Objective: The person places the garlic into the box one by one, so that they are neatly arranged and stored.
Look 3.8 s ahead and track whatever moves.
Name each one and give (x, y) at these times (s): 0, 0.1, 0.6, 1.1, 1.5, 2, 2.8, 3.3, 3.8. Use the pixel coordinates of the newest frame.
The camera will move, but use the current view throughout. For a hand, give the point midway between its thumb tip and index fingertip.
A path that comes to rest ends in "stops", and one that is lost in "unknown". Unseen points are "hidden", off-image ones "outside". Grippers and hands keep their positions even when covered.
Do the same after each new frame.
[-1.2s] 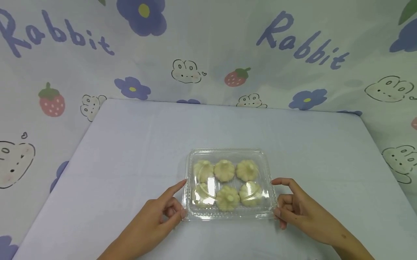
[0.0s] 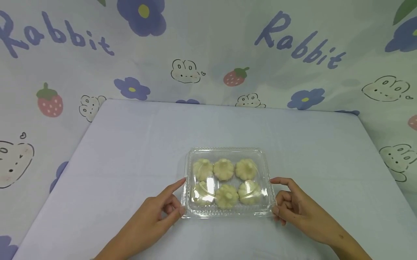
left hand: (181, 197) (181, 197) (181, 197) (180, 196) (177, 194) (179, 193) (179, 187) stops

